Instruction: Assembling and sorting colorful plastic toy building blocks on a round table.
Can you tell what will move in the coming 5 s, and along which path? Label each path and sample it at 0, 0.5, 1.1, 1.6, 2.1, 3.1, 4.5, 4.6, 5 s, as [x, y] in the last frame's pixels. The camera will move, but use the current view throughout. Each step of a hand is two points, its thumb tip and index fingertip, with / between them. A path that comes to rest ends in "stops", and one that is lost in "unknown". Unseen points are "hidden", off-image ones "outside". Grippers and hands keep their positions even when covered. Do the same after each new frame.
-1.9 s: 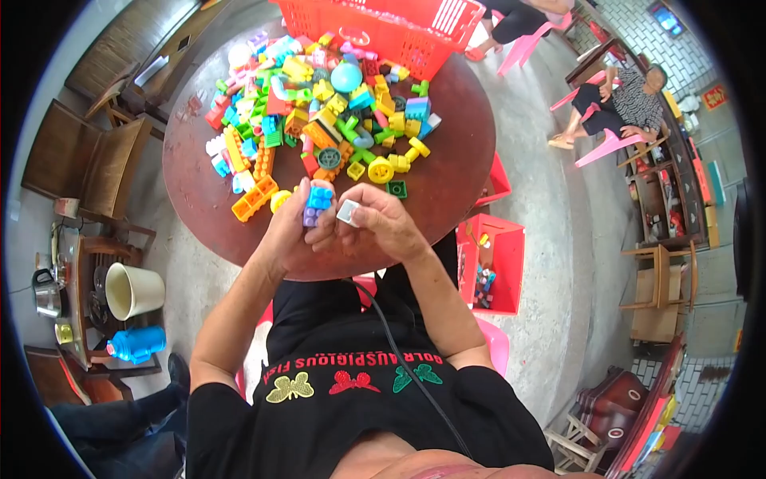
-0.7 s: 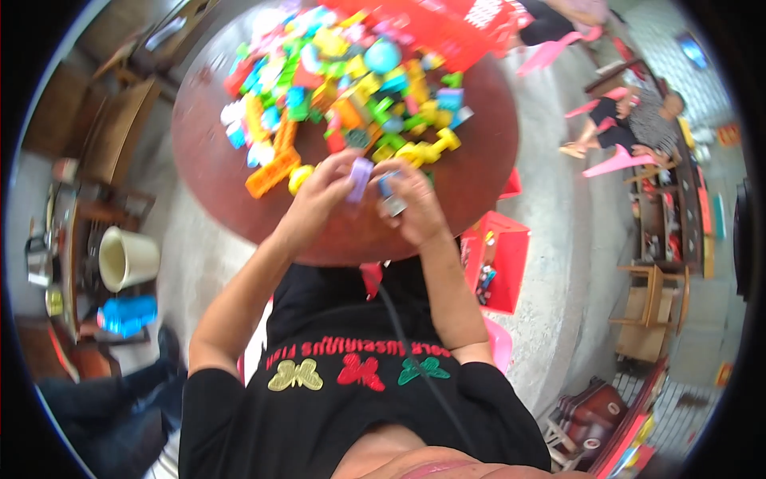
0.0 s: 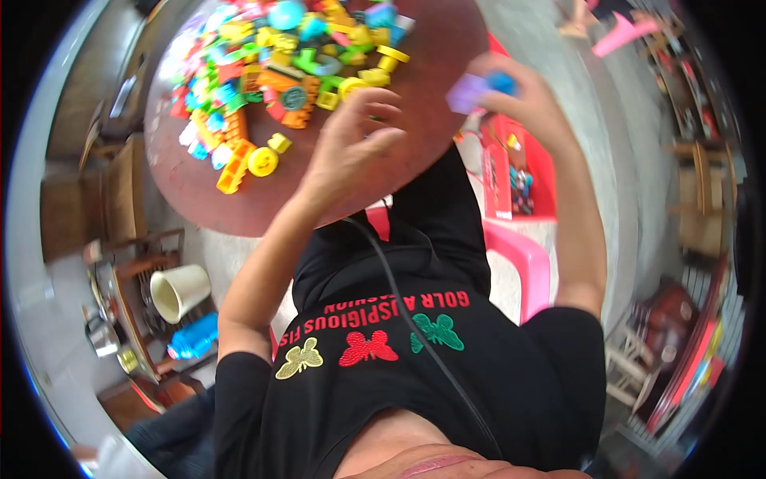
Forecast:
long yellow-orange block: [203, 129] [203, 129] [203, 129] [203, 129] [204, 128] [284, 96] [310, 89] [310, 83] [299, 82]
white block stack: [189, 134] [189, 134] [188, 135] hidden hidden hidden [305, 129] [299, 123] [297, 116]
left hand: [399, 136]/[394, 103] [370, 148]/[370, 122] [190, 142]/[175, 132] [205, 144]/[188, 121] [199, 131]/[195, 128] [283, 83]/[289, 80] [305, 140]/[292, 104] [298, 129]/[287, 101] [290, 118]/[294, 98]
right hand: [484, 98]/[477, 77] [550, 127]/[554, 99] [260, 86]/[242, 77] [223, 96]/[222, 92] [296, 72]/[293, 60] [306, 99]/[303, 76] [312, 112]/[308, 83] [308, 102]/[308, 72] [299, 92]/[303, 73]

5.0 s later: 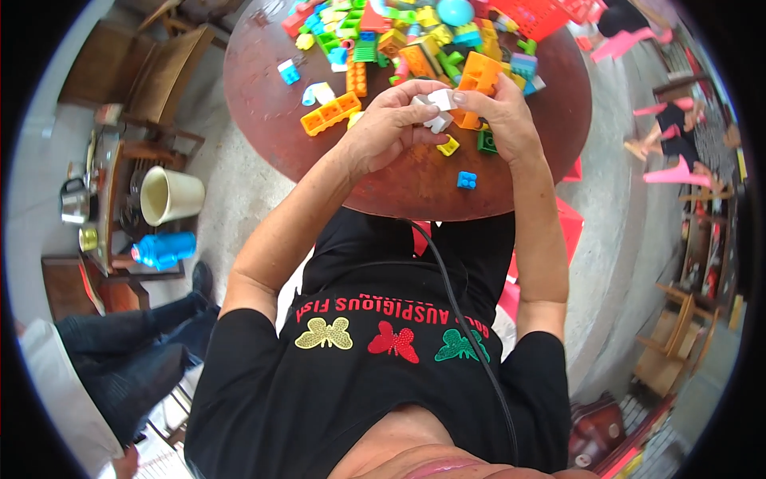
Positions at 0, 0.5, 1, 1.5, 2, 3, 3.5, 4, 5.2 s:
long yellow-orange block: [475, 86] [628, 229] [616, 277] hidden hidden hidden hidden hidden hidden
white block stack: [436, 108] [607, 225] [601, 272] hidden hidden hidden hidden hidden hidden
blue and white block: [288, 72] [288, 72] [288, 72] [288, 72] [287, 72] [355, 66] [409, 118] hidden hidden
yellow and white block: [323, 93] [323, 93] [323, 93] [323, 93] [323, 93] [401, 77] [438, 115] hidden [435, 164]
left hand: [436, 107]/[445, 91] [606, 239]/[610, 215] [538, 176]/[550, 159] [273, 129]/[270, 116] [288, 77]/[283, 62] [354, 69]/[354, 55] [406, 117]/[408, 106] [468, 172]/[476, 142] [435, 170]/[435, 152]
right hand: [457, 90]/[463, 75] [610, 227]/[620, 214] [603, 269]/[609, 272] [580, 273]/[586, 271] [570, 129]/[571, 110] [404, 84]/[403, 61] [413, 121]/[413, 112] [472, 183]/[472, 156] [426, 177]/[438, 152]

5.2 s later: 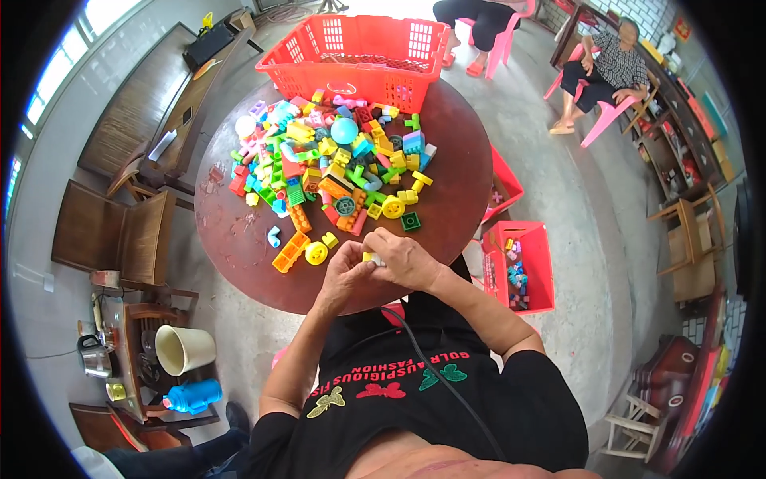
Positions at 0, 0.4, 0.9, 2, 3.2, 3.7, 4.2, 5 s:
yellow and white block: [373, 259] [376, 255] [432, 215] [454, 209] [465, 201] [549, 248] hidden hidden
small yellow block: [251, 199] [251, 199] [251, 199] [255, 196] [438, 191] hidden hidden hidden
light blue elbow pipe: [274, 236] [274, 236] [274, 236] hidden [425, 208] [544, 226] [447, 217] hidden
bunch of yellow blocks: hidden hidden hidden hidden hidden hidden [412, 196] [429, 173]
yellow wheel piece: [393, 207] [393, 207] [393, 207] [393, 207] [393, 207] [393, 207] [393, 207] [379, 217]
left hand: [375, 262]/[372, 250] [368, 256]/[370, 252] [323, 236]/[313, 221] [257, 197]/[247, 191] [437, 198]/[445, 185] [543, 239]/[544, 213] [446, 226]/[453, 213] [382, 224]/[369, 205]
right hand: [372, 270]/[371, 250] [383, 259]/[373, 246] [429, 225]/[422, 207] [453, 193]/[450, 192] [472, 192]/[458, 184] [562, 246]/[569, 231] [519, 245]/[517, 227] [435, 178]/[430, 169]

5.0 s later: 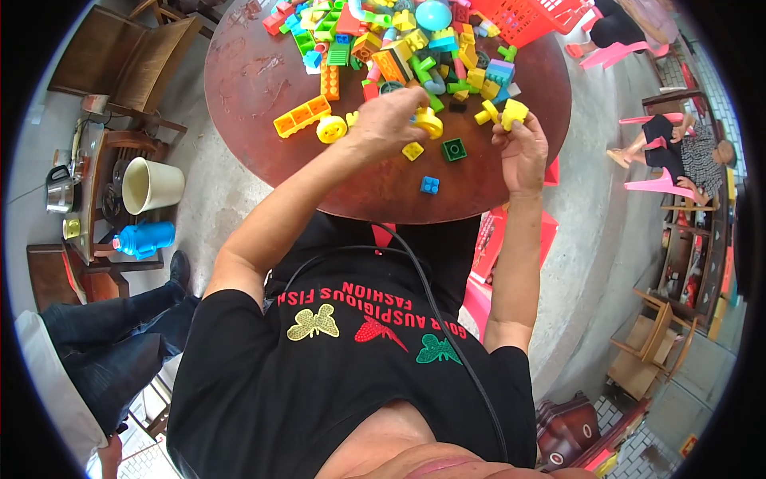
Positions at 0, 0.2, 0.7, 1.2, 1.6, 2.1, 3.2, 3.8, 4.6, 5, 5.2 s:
bunch of yellow blocks: [515, 114] [512, 111] [431, 129] [474, 114] [422, 102] [452, 113] [421, 116] [464, 142] [596, 187] hidden hidden
yellow wheel piece: [427, 123] [389, 149] hidden hidden hidden hidden hidden hidden [410, 130] stops
left hand: [425, 133]/[422, 105] [382, 152]/[390, 130] [431, 140]/[432, 102] [459, 95]/[467, 103] [426, 96]/[426, 79] [457, 105]/[465, 101] [414, 85]/[435, 89] [449, 106]/[468, 113] [603, 176]/[587, 168] [531, 148]/[532, 139] [451, 123]/[454, 113]
right hand: [512, 123]/[510, 109] [518, 118]/[513, 105] [428, 141]/[439, 125] [468, 118]/[478, 95] [461, 78]/[462, 75] [455, 89]/[461, 74] [488, 79]/[491, 77] [472, 153]/[488, 127] [580, 185]/[600, 179] [558, 204]/[572, 205] [548, 216]/[562, 214]

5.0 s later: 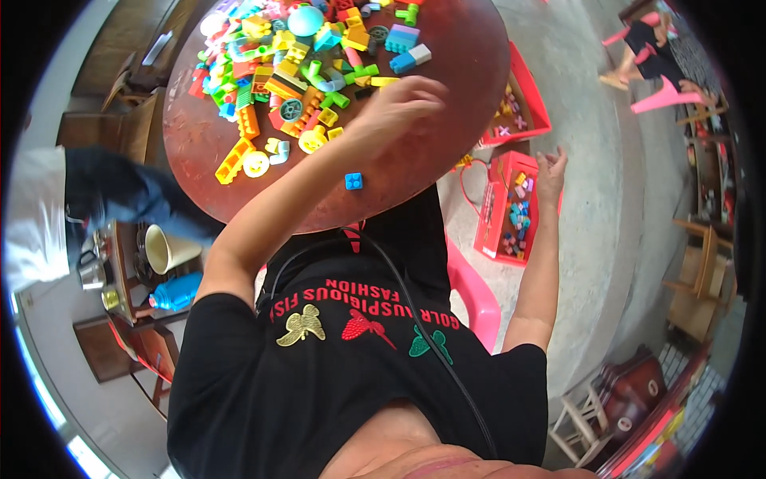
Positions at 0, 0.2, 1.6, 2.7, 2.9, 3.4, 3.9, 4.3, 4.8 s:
yellow square block: hidden hidden [328, 145] [484, 79] [535, 99] [431, 114] [407, 138] [509, 135] [434, 118]
yellow block: hidden hidden hidden hidden hidden [284, 36] [406, 106] [514, 115] [437, 103]
left hand: [437, 104]/[443, 92] [336, 121]/[343, 108] [279, 170]/[287, 159] [306, 72]/[299, 45] [291, 41]/[284, 15] [294, 51]/[284, 28] [359, 89]/[367, 56] [330, 45]/[336, 35] [383, 82]/[403, 49]
right hand: [538, 150]/[558, 146] [531, 167]/[550, 159] [338, 141]/[329, 132] [502, 85]/[485, 65] [550, 99]/[534, 82] [452, 95]/[437, 86] [412, 108]/[398, 95] [531, 111]/[514, 96] [413, 103]/[420, 97]

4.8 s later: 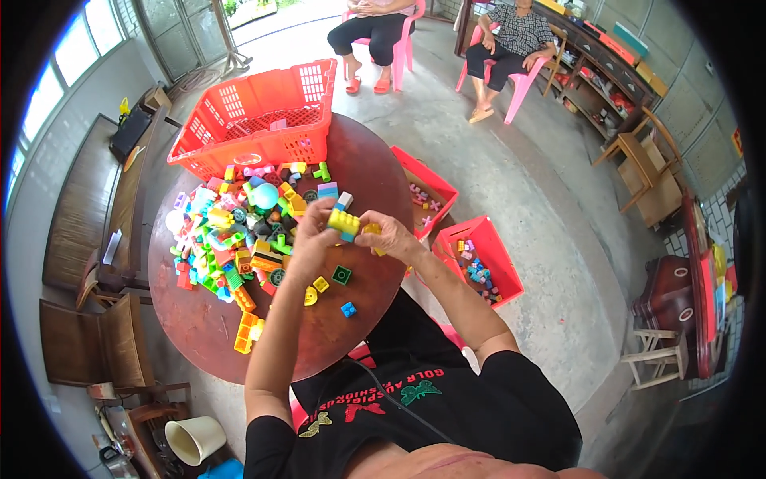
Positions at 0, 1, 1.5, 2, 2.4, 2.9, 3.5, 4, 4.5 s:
yellow square block: [375, 239] [371, 265] [367, 271] [365, 263] [377, 260] hidden hidden hidden hidden
yellow block: [371, 229] hidden hidden hidden [367, 247] hidden hidden hidden hidden
long yellow block: [343, 222] [355, 236] [344, 241] [351, 236] [363, 232] [498, 228] hidden hidden hidden
teal block: [347, 236] hidden hidden hidden [346, 248] [411, 231] [474, 207] [478, 226] [450, 169]
left hand: [333, 232]/[335, 204] [344, 230]/[350, 228] [333, 231]/[337, 237] [335, 230]/[334, 234] [339, 228]/[349, 235] [417, 220]/[416, 218] [478, 209]/[473, 203] [472, 230]/[463, 216] [414, 181]/[393, 150]
right hand: [358, 237]/[359, 231] [349, 247]/[351, 246] [341, 252]/[339, 253] [344, 244]/[342, 242] [362, 240]/[358, 234] [493, 237]/[496, 226] [562, 206]/[540, 186] [474, 239]/[476, 212] [451, 183]/[445, 157]

